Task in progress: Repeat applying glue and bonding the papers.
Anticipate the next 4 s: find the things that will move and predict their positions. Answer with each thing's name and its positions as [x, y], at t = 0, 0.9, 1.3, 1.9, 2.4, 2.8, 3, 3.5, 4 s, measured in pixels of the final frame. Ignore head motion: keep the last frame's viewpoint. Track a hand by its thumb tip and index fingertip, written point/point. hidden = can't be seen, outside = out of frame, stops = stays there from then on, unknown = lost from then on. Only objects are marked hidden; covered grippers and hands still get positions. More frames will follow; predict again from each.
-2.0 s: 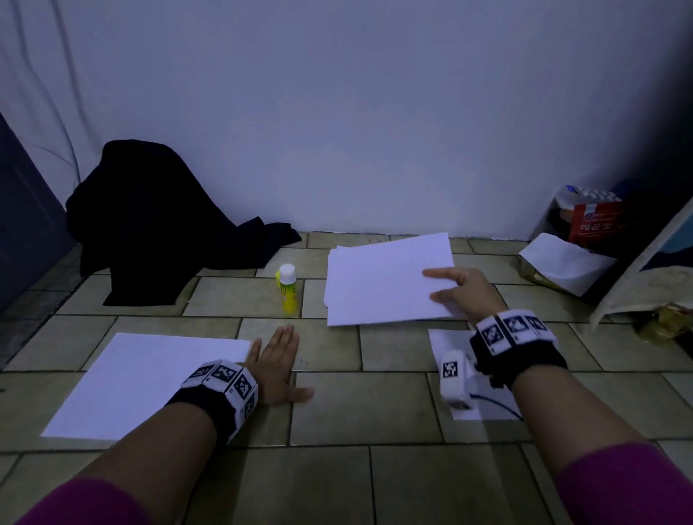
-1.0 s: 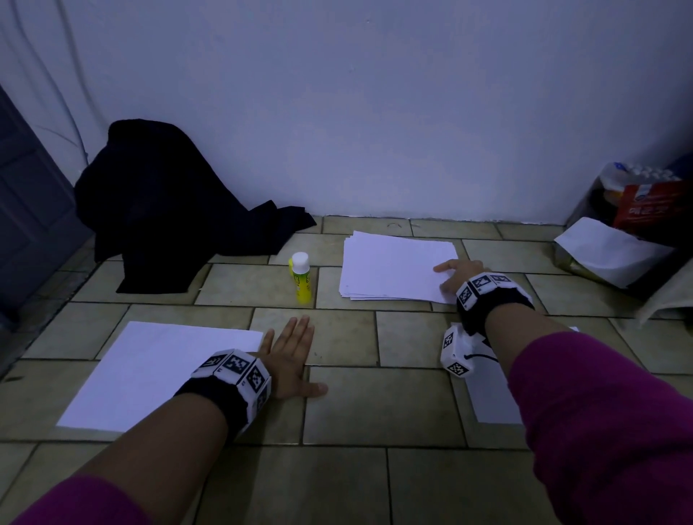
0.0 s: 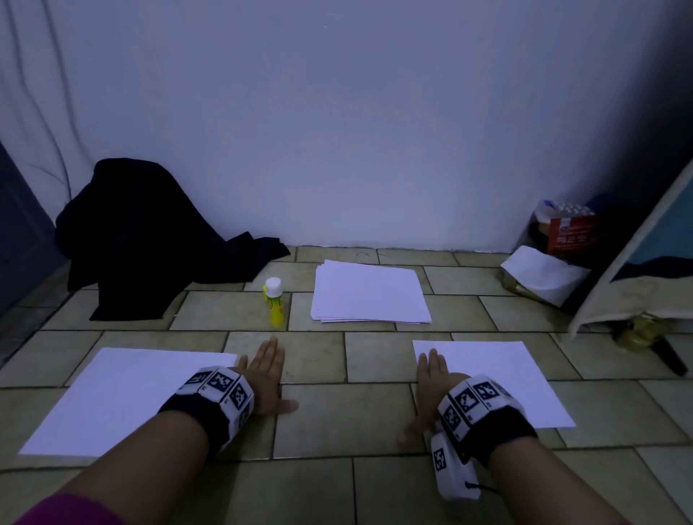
yellow glue stick: [275, 302] [275, 302] [275, 302] [275, 302] [275, 302] [275, 302] [276, 302] [351, 306] [355, 309]
white paper sheet: [125, 396] [129, 383] [181, 337] [313, 337] [316, 388] [315, 388] [314, 389] [321, 384] [327, 394]
left hand: [295, 401]/[277, 344] [196, 429]/[181, 401] [155, 360]/[167, 330] [310, 365]/[289, 336] [317, 417]/[333, 366] [319, 420]/[329, 368] [318, 418]/[304, 395] [331, 420]/[338, 372] [337, 401]/[339, 366]
right hand: [400, 436]/[425, 349] [401, 444]/[425, 351] [402, 445]/[426, 350] [401, 441]/[425, 349] [395, 364]/[419, 342] [284, 309]/[295, 298] [272, 303]/[284, 295] [332, 296]/[337, 299] [345, 317]/[355, 302]

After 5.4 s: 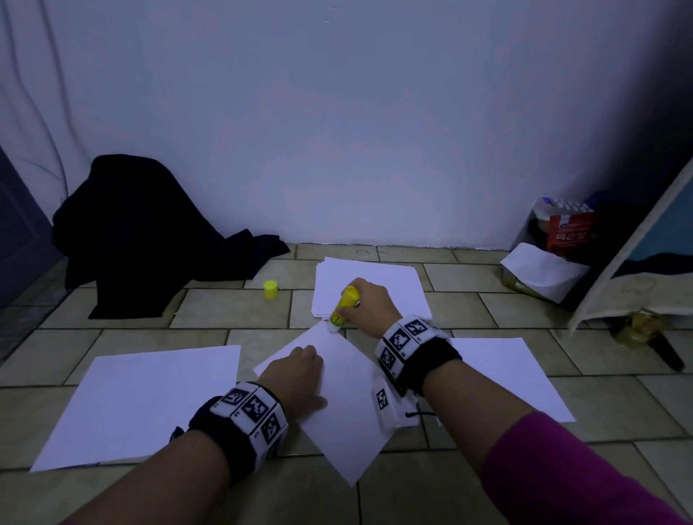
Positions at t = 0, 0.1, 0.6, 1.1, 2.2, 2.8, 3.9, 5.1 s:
yellow glue stick: [343, 307] [334, 308] [365, 344] [403, 339] [399, 356] [364, 312] [403, 348] [286, 303]
white paper sheet: [338, 394] [336, 394] [334, 395] [339, 390] [333, 392] [335, 402] [349, 393] [330, 378]
left hand: [329, 398]/[316, 366] [328, 397]/[314, 368] [324, 394]/[335, 358] [326, 400]/[321, 357] [314, 393]/[351, 368] [325, 394]/[323, 364] [319, 390]/[316, 351] [303, 391]/[291, 345]
right hand: [343, 306]/[348, 294] [334, 307]/[338, 296] [362, 350]/[358, 330] [398, 344]/[399, 327] [396, 363]/[392, 341] [359, 315]/[364, 298] [403, 358]/[394, 337] [288, 314]/[289, 296]

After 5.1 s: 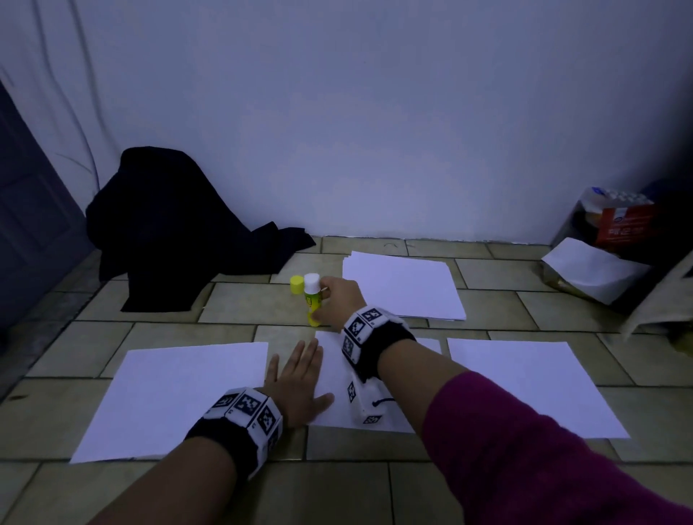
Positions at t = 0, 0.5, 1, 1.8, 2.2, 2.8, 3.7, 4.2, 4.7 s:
white paper sheet: [533, 384] [533, 384] [548, 382] [573, 323] [423, 365] [407, 395] [409, 399] [406, 397] [403, 400]
left hand: [333, 394]/[319, 343] [333, 390]/[315, 344] [334, 398]/[318, 347] [328, 406]/[320, 344] [332, 412]/[319, 345] [329, 410]/[320, 344] [330, 411]/[319, 345] [330, 408]/[320, 343] [322, 420]/[319, 343]
right hand: [316, 311]/[316, 292] [318, 296]/[335, 267] [472, 423]/[492, 351] [546, 347]/[545, 321] [398, 372]/[402, 320] [357, 376]/[369, 333] [353, 380]/[368, 339] [330, 396]/[348, 356] [319, 395]/[347, 363]

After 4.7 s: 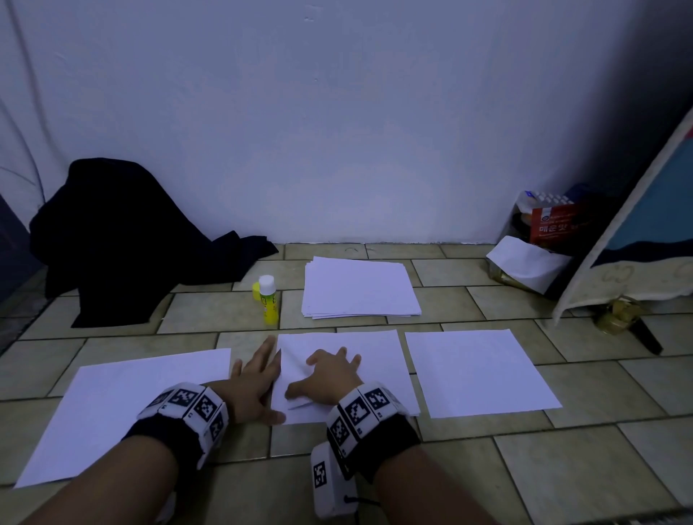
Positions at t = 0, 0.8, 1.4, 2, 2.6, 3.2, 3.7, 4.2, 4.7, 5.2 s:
white paper sheet: [344, 375] [344, 376] [339, 377] [335, 390] [328, 403] [333, 402] [332, 405] [343, 377] [336, 378] [333, 397]
left hand: [287, 419]/[283, 345] [293, 407]/[289, 341] [293, 408]/[285, 339] [320, 383]/[309, 343] [308, 417]/[285, 337] [309, 417]/[284, 334] [307, 385]/[295, 340] [295, 410]/[285, 343] [294, 418]/[286, 344] [306, 392]/[318, 356]
right hand: [283, 395]/[311, 363] [308, 395]/[311, 360] [344, 391]/[370, 333] [350, 395]/[371, 352] [311, 385]/[310, 340] [326, 383]/[345, 330] [342, 368]/[347, 348] [292, 390]/[294, 344] [355, 369]/[377, 324] [356, 359]/[356, 350]

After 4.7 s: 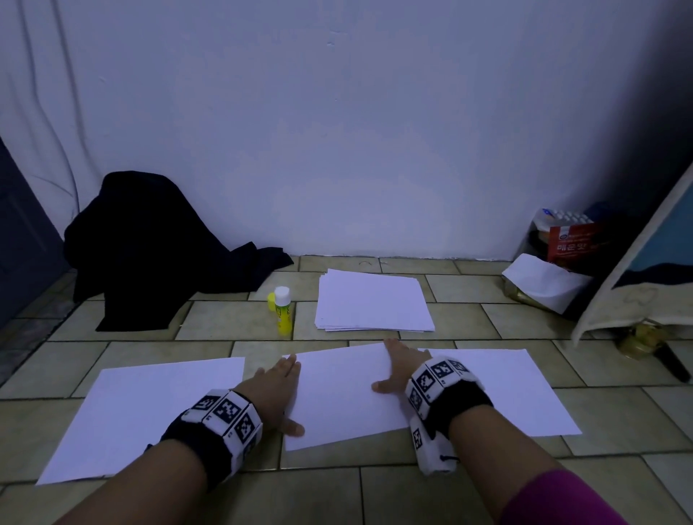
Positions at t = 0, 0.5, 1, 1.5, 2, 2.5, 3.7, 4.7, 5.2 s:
white paper sheet: [348, 392] [344, 412] [336, 413] [341, 414] [347, 388] [347, 388] [351, 381] [370, 297] [369, 299]
left hand: [304, 430]/[299, 355] [318, 405]/[330, 369] [313, 426]/[302, 351] [312, 432]/[302, 354] [315, 420]/[310, 361] [314, 424]/[306, 350] [307, 424]/[296, 355] [316, 410]/[299, 355] [314, 409]/[301, 355]
right hand: [367, 383]/[389, 338] [368, 373]/[368, 364] [315, 401]/[305, 354] [327, 392]/[343, 342] [318, 402]/[314, 356] [373, 426]/[373, 348] [393, 395]/[386, 373] [409, 313]/[402, 296] [410, 304]/[401, 302]

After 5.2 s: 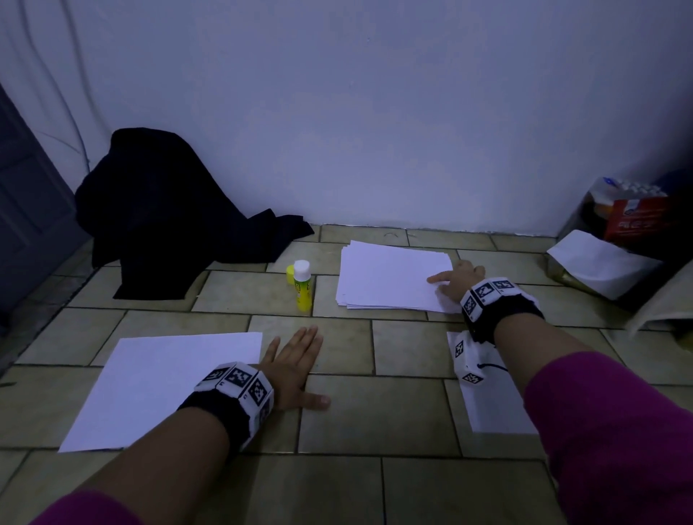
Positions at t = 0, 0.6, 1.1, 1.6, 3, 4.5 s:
yellow glue stick: [303, 286] [303, 286] [303, 286] [303, 286] [304, 286] [425, 361]
white paper sheet: [163, 386] [163, 386] [163, 386] [196, 355] [350, 394] [360, 386]
left hand: [335, 398]/[321, 332] [331, 399]/[318, 334] [267, 406]/[230, 322] [256, 356]/[267, 292] [348, 419]/[348, 374] [339, 380]/[366, 353]
right hand: [441, 283]/[431, 279] [447, 429]/[478, 343] [447, 439]/[477, 345] [449, 440]/[477, 343] [302, 285]/[311, 275] [417, 379]/[411, 356]

